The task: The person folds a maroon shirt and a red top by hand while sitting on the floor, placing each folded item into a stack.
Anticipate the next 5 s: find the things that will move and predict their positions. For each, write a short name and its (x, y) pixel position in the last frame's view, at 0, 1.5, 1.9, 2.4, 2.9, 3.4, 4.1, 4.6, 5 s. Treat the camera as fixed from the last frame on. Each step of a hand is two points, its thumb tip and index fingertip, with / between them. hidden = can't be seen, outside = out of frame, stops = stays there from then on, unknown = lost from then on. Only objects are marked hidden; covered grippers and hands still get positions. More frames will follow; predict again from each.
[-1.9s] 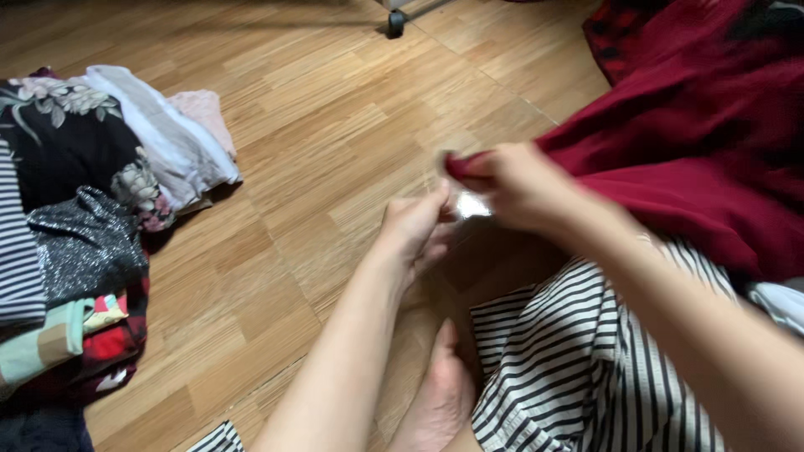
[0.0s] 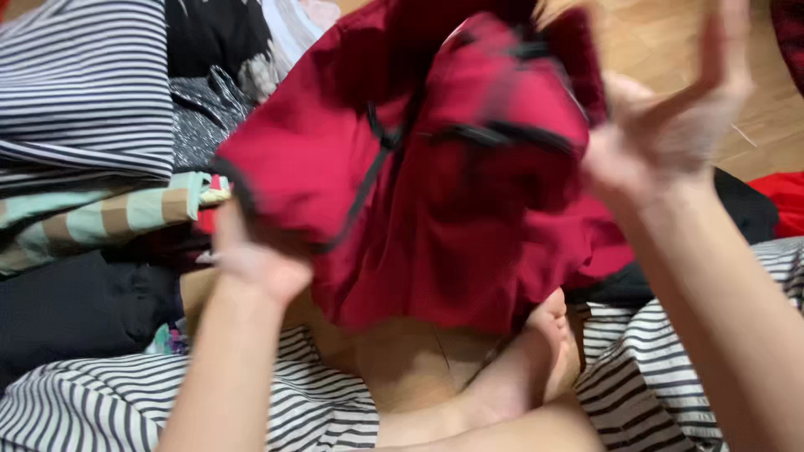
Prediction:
maroon embroidered shirt with black trim and lining: (433, 188) (388, 164) (423, 255) (424, 286) (399, 315) (456, 298) outside (414, 237) (427, 235)
left hand: (251, 175)/(296, 148) (216, 124)/(248, 106) (243, 243)/(316, 222) (320, 251)/(327, 233) (104, 289)/(162, 244) (353, 351)/(354, 321) outside (358, 312)/(351, 316) unknown
right hand: (713, 20)/(577, 30) (624, 75)/(568, 69) (605, 133)/(546, 185) (461, 326)/(462, 341) (469, 260)/(458, 233) (528, 296)/(543, 296) outside (584, 234)/(590, 246) unknown

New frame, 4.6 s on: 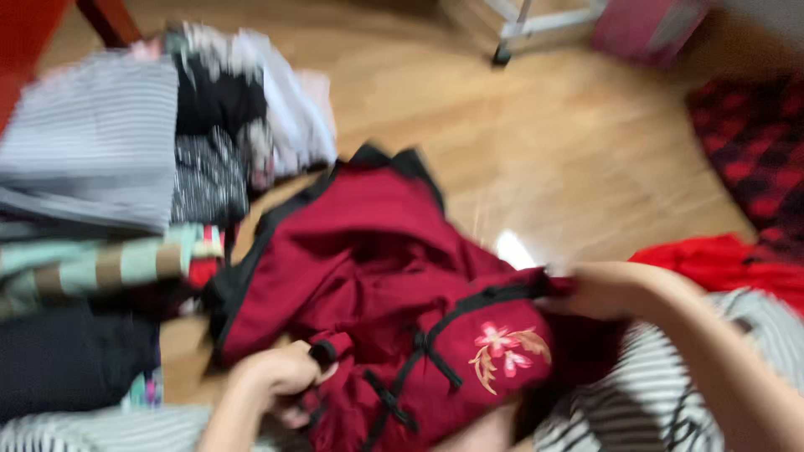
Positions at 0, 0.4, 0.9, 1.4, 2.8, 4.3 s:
maroon embroidered shirt with black trim and lining: (389, 295) (403, 294) (426, 293) (438, 276) (447, 91) (447, 134)

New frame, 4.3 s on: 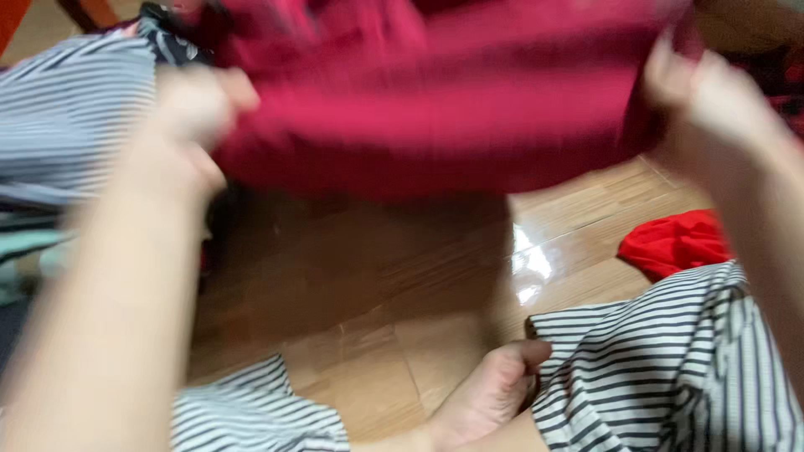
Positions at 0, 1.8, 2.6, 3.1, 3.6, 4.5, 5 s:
maroon embroidered shirt with black trim and lining: (446, 100) (455, 71) (432, 192) (489, 25) (433, 268) (404, 241) (417, 281)
left hand: (256, 110)/(244, 104) outside (288, 116)/(290, 121) (556, 358)/(577, 370) (280, 245)/(289, 243) (378, 294)/(354, 250) (349, 222)/(326, 235)
right hand: (663, 80)/(627, 88) (720, 80)/(665, 26) (586, 70)/(546, 81) outside (611, 161)/(587, 166) (420, 256)/(411, 231) (444, 310)/(462, 327)

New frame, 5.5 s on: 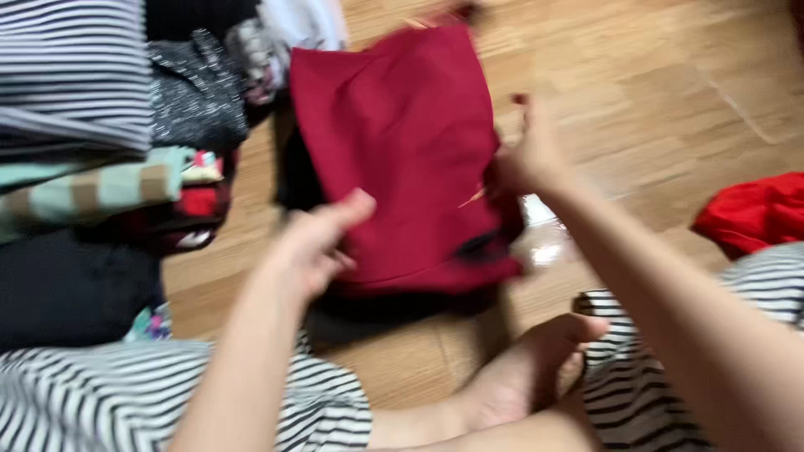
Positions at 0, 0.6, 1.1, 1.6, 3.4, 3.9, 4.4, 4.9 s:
maroon embroidered shirt with black trim and lining: (400, 169) (428, 132) (428, 220) (540, 197) (509, 193) (508, 194) (464, 204) (485, 220)
left hand: (373, 195)/(354, 213) (368, 124)/(373, 142) (404, 127)/(407, 123) (653, 97)/(636, 109) (219, 230)/(212, 238) (405, 198)/(378, 222) (213, 246)/(212, 265) (421, 182)/(387, 173)
right hand: (493, 165)/(519, 126) (448, 206)/(454, 160) (367, 228)/(426, 152) (669, 126)/(642, 141) unknown

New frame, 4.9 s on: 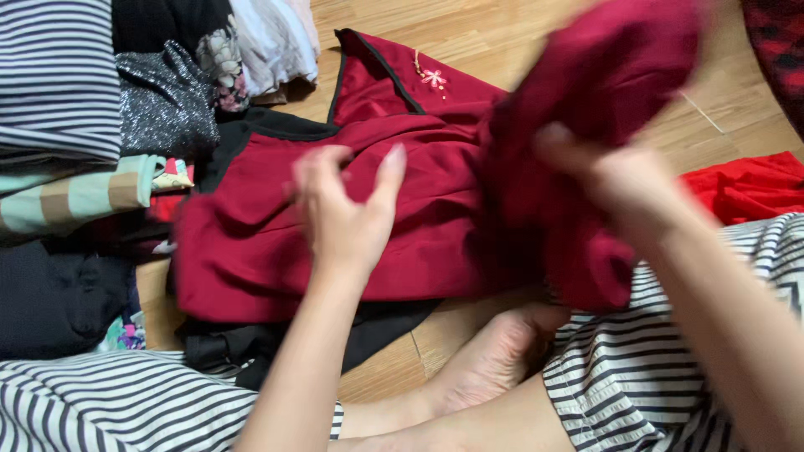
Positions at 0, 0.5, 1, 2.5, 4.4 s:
maroon embroidered shirt with black trim and lining: (440, 201) (327, 261) (323, 275) (389, 170) (459, 106)
left hand: (372, 166)/(344, 162) (167, 291)/(191, 278) (207, 295)/(223, 272) (143, 102)/(160, 110) (300, 199)/(297, 191)
right hand: (541, 148)/(538, 126) (375, 323)/(368, 314) (293, 213)/(291, 138) (577, 72)/(562, 61) (496, 33)/(504, 59)

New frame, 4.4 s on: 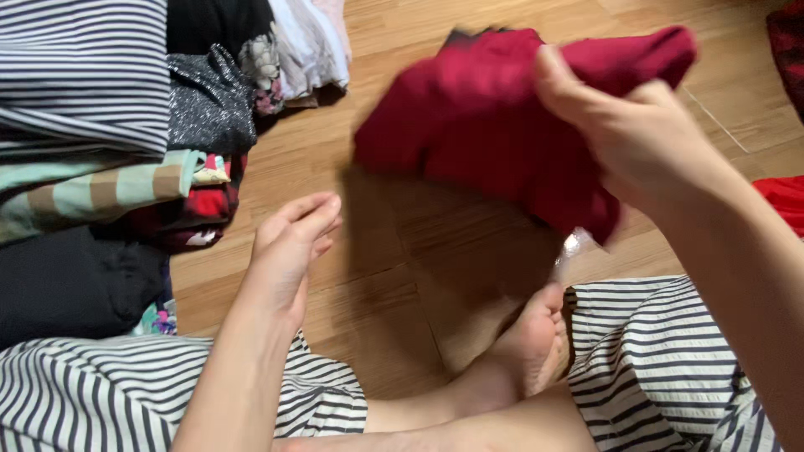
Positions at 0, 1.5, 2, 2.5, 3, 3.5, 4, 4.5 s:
maroon embroidered shirt with black trim and lining: (502, 126) (510, 213) (493, 261) (483, 261) (465, 216) (465, 266) (488, 140) (449, 201)
left hand: (339, 206)/(334, 198) (388, 236)/(386, 196) (333, 284)/(345, 234) (384, 276)/(393, 246) (324, 185)/(328, 180) (367, 230)/(354, 245) (325, 91)/(295, 94) (325, 253)/(323, 259)
right hand: (544, 59)/(550, 84) (670, 151)/(627, 140) (656, 249)/(618, 228) (572, 211)/(540, 211) (608, 235)/(597, 228) (553, 244)/(588, 278) (619, 55)/(605, 30) (590, 191)/(599, 216)

